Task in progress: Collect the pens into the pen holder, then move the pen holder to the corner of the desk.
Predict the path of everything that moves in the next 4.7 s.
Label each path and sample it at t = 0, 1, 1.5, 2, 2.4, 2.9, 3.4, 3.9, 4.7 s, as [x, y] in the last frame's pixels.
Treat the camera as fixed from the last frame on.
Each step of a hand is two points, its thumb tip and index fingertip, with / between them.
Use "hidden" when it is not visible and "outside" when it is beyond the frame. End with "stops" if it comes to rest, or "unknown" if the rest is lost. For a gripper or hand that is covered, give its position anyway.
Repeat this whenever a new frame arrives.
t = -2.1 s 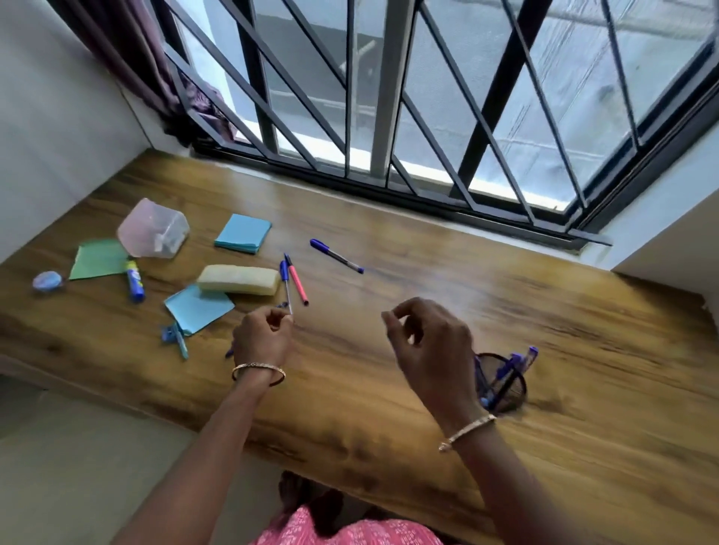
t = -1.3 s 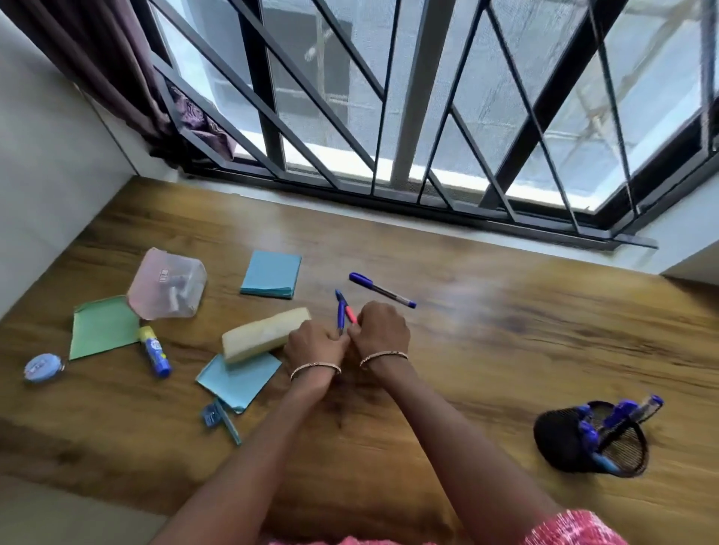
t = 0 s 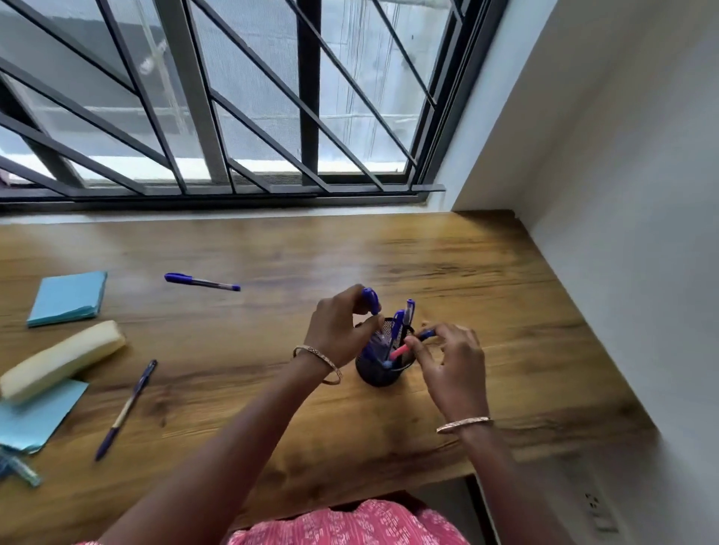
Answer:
blue-capped pen: [374, 312] [375, 326] [397, 346] [397, 346] [397, 346] [397, 346] [397, 346] [397, 346] hidden
dark blue and tan pen: [126, 410] [126, 410] [126, 410] [123, 393] [113, 364] [85, 349] [171, 326] [342, 311] [384, 331]
blue-capped pen: [202, 282] [202, 282] [202, 282] [202, 282] [195, 282] [206, 295] [305, 285] [435, 327] hidden
left hand: [380, 316]/[374, 307] [385, 322]/[384, 314] [320, 320]/[313, 308] [149, 392]/[124, 385] [129, 373]/[119, 376] [128, 359]/[131, 338] [195, 320]/[207, 312] [344, 301]/[345, 293] [399, 319]/[379, 303]
right hand: [409, 339]/[418, 337] [420, 310]/[419, 309] [380, 317]/[380, 314] [223, 330]/[222, 328] [206, 295]/[208, 282] [212, 293]/[214, 292] [284, 298]/[311, 258] [439, 319]/[452, 306] [424, 328]/[420, 307]

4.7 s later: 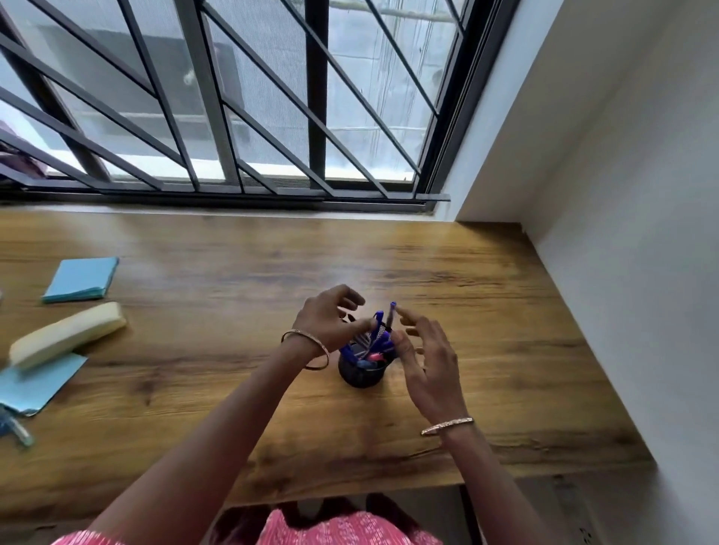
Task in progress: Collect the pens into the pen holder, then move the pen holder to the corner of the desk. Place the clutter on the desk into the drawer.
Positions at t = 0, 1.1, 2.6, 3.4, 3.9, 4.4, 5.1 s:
black mesh pen holder: [364, 360] [452, 356] [550, 359] stops
wooden drawer: hidden hidden hidden [146, 495] [146, 495] [106, 511] outside
left hand: [377, 320]/[361, 303] [439, 376]/[433, 336] [413, 436]/[408, 418] outside outside outside outside
right hand: [398, 330]/[397, 309] [460, 385]/[466, 343] [477, 429]/[480, 415] outside outside [78, 542]/[83, 524] outside

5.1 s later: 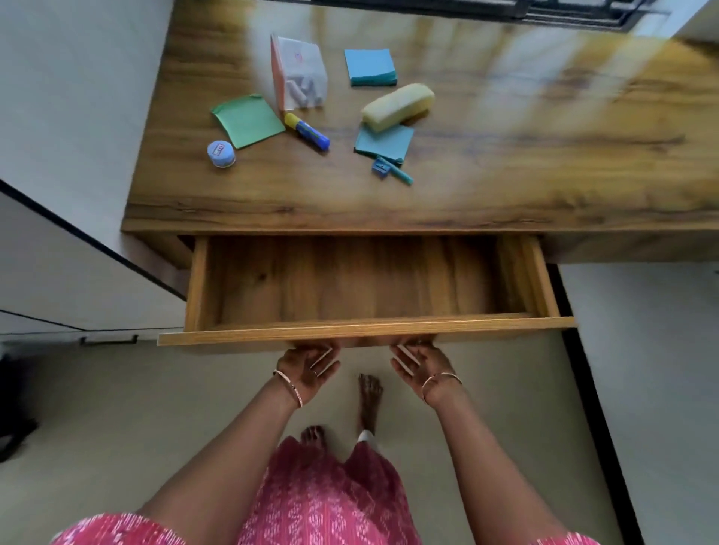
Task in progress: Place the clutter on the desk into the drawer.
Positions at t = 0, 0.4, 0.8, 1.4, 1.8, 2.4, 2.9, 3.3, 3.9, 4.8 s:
wooden drawer: [368, 287] [367, 319] [387, 304] stops
clear plastic box with pink lid: [299, 73] [299, 73] [299, 73] [299, 73] [299, 73] [300, 77] [334, 89] [419, 216] [459, 261] [485, 246]
cream oblong case: [398, 106] [398, 106] [398, 106] [398, 106] [395, 108] [408, 103] [480, 258] [491, 272] [497, 265] [492, 253]
left hand: [320, 354]/[328, 348] [322, 413]/[331, 406] [369, 444]/[385, 455] [325, 195]/[333, 189] [299, 60]/[284, 81] [308, 81]/[290, 85] [342, 100]/[319, 102] [438, 235]/[420, 231] [474, 286]/[470, 288] [474, 266]/[485, 246]
right hand: [406, 352]/[407, 342] [414, 406]/[414, 400] [437, 450]/[433, 456] [439, 202]/[438, 197] [422, 113]/[418, 88] [416, 122]/[431, 104] [488, 282]/[482, 274] [483, 287]/[509, 270] [490, 311]/[504, 286] [483, 288]/[484, 266]

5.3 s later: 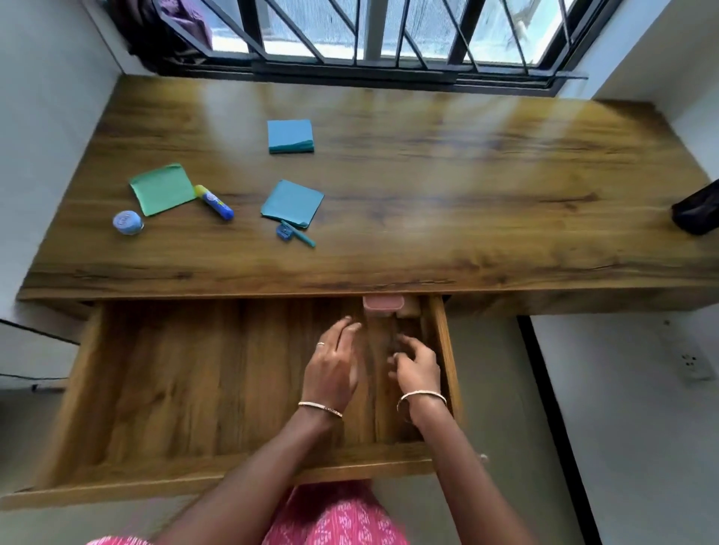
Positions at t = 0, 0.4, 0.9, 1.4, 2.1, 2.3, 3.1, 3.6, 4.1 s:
blue glue stick with yellow cap: [215, 202] [215, 202] [204, 193] [216, 203] [242, 244] [244, 258] [377, 334] [403, 322] [408, 317]
short teal pen: [300, 235] [300, 235] [300, 235] [300, 235] [294, 233] [291, 246] [415, 335] [419, 322] [424, 325]
blue sticky note pad: [292, 203] [292, 203] [292, 202] [321, 198] [334, 199] stops
left hand: [348, 354]/[358, 329] [265, 279]/[267, 265] [235, 206]/[232, 199] [218, 192]/[193, 200] [245, 238]/[234, 244] [247, 255]/[234, 256] [377, 345]/[376, 331] [401, 327]/[402, 316] [405, 322]/[405, 312]
right hand: [398, 355]/[395, 336] [344, 297]/[341, 293] [299, 205]/[322, 188] [316, 204]/[354, 197] [280, 239]/[297, 223] [279, 247]/[291, 226] [409, 339]/[415, 335] [418, 326]/[424, 320] [420, 326]/[423, 331]

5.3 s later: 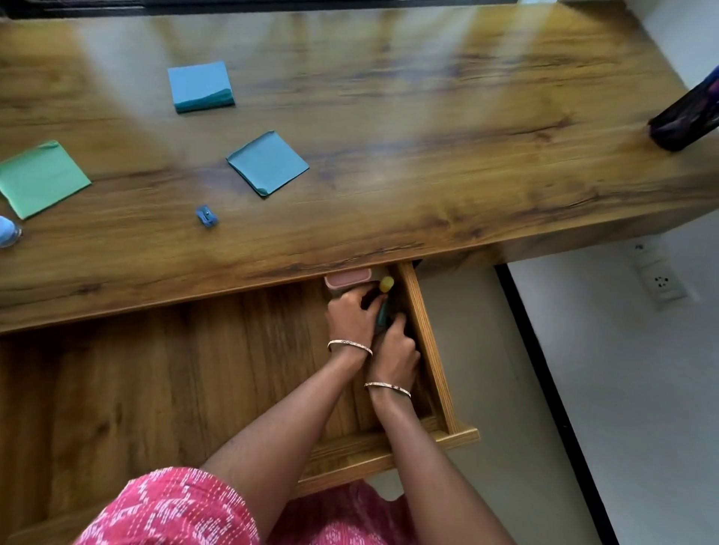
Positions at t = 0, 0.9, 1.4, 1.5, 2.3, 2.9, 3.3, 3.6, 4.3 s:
small blue sharpener: [207, 216] [207, 216] [207, 216] [207, 216] [348, 323] [385, 318] [387, 329] [385, 324] hidden
small round blue jar: [7, 231] [7, 231] [7, 231] [7, 231] [69, 224] [342, 318] [358, 310] [360, 302] hidden
left hand: [382, 293]/[376, 285] [361, 305]/[363, 299] [134, 244]/[141, 237] [94, 241]/[96, 230] [89, 231]/[60, 224] [344, 330]/[338, 309] [358, 318]/[354, 299] [358, 315]/[354, 299] [168, 246]/[165, 241]
right hand: [386, 325]/[395, 317] [375, 346]/[378, 334] [245, 246]/[241, 232] [213, 225]/[223, 207] [341, 331]/[353, 328] [381, 318]/[391, 317] [380, 336]/[388, 324] [378, 334]/[387, 316] [297, 221]/[299, 213]

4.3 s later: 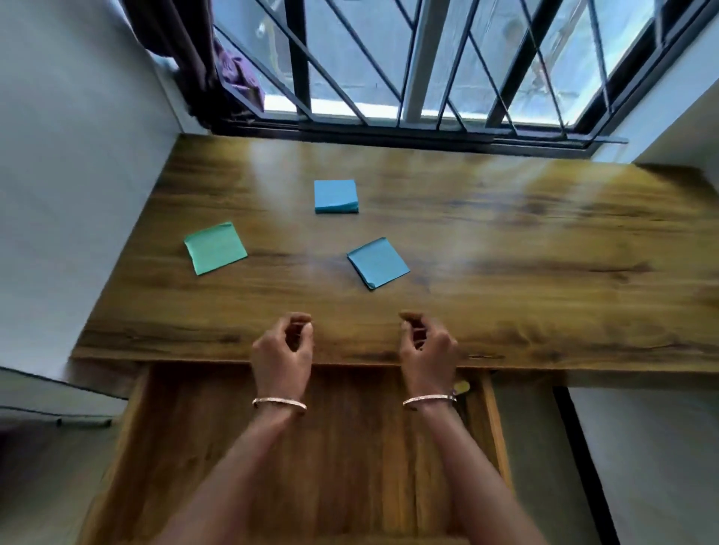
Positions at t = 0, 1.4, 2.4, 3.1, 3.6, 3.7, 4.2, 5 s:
green sticky note pad: [216, 247] [229, 245] [409, 367] [426, 439] [430, 442] [433, 444] [431, 441] [426, 437]
blue sticky note pad: [379, 263] [369, 273] [420, 392] [431, 450] [436, 449] [438, 449] [442, 452] [432, 437]
left hand: [306, 322]/[304, 317] [240, 248]/[227, 254] [393, 392]/[411, 382] [411, 450]/[412, 449] [421, 452]/[411, 449] [425, 450]/[414, 449] [426, 437]/[399, 442] [311, 229]/[311, 231]
right hand: [404, 320]/[406, 313] [374, 275]/[385, 267] [435, 377]/[442, 366] [441, 439]/[452, 439] [448, 476]/[459, 455] [454, 480]/[461, 456] [469, 483]/[468, 457] [379, 256]/[372, 252]

